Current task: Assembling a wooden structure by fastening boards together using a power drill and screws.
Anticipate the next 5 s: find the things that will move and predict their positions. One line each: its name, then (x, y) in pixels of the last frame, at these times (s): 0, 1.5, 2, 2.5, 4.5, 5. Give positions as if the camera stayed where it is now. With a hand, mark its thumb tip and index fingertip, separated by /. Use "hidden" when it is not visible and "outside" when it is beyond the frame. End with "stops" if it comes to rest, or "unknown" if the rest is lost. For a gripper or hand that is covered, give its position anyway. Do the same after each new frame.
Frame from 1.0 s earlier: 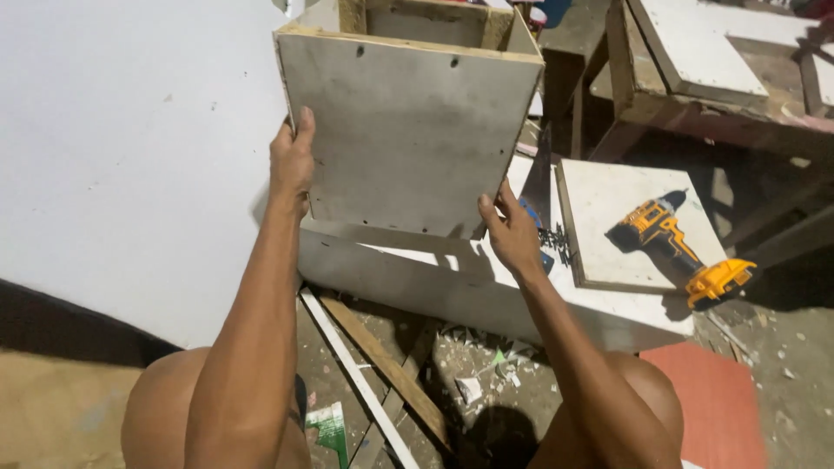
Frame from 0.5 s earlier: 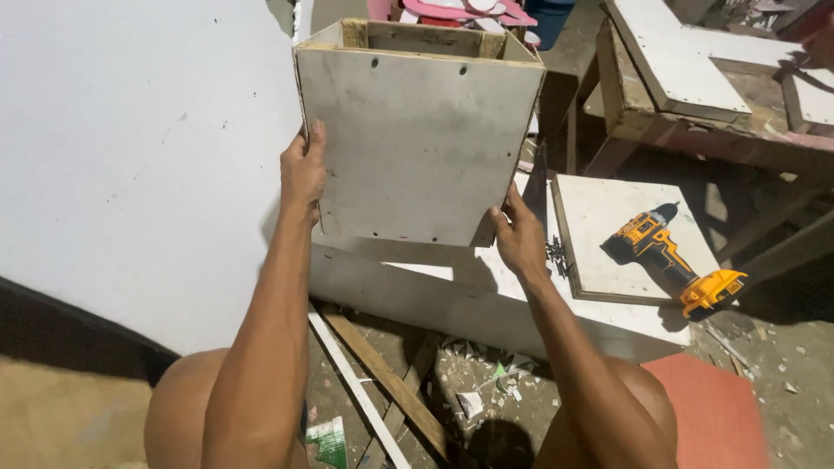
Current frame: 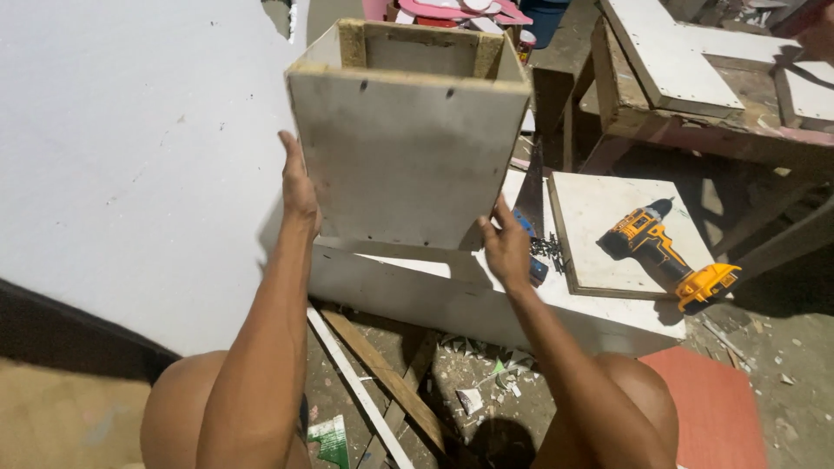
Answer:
yellow and black cordless drill: (662, 254) (708, 232) outside (762, 462) outside hidden
thin red-orange square board: (711, 408) (711, 408) (711, 408) (711, 408) (732, 358) outside
left hand: (288, 133)/(295, 129) (303, 96)/(267, 71) (521, 163)/(469, 142) (541, 159)/(499, 136) (478, 143)/(441, 134) (394, 32)/(404, 41)
right hand: (482, 218)/(499, 188) (706, 271)/(715, 261) (810, 420)/outside (773, 445)/(799, 447) (756, 443)/(759, 436) outside

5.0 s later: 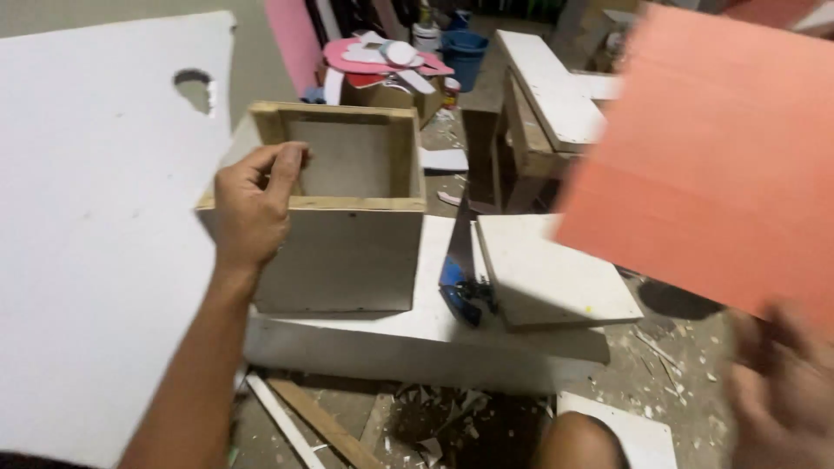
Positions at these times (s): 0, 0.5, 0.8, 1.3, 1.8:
thin red-orange square board: (719, 167) (300, 151) (316, 152) (311, 155) (260, 140)
left hand: (294, 149)/(307, 149) (193, 192)/(186, 186) (216, 190)/(210, 183) (201, 207)/(196, 188) (92, 127)/(66, 132)
right hand: (728, 349)/(757, 305) (377, 180)/(366, 199) (406, 207)/(426, 218) (394, 216)/(404, 197) (413, 207)/(420, 182)

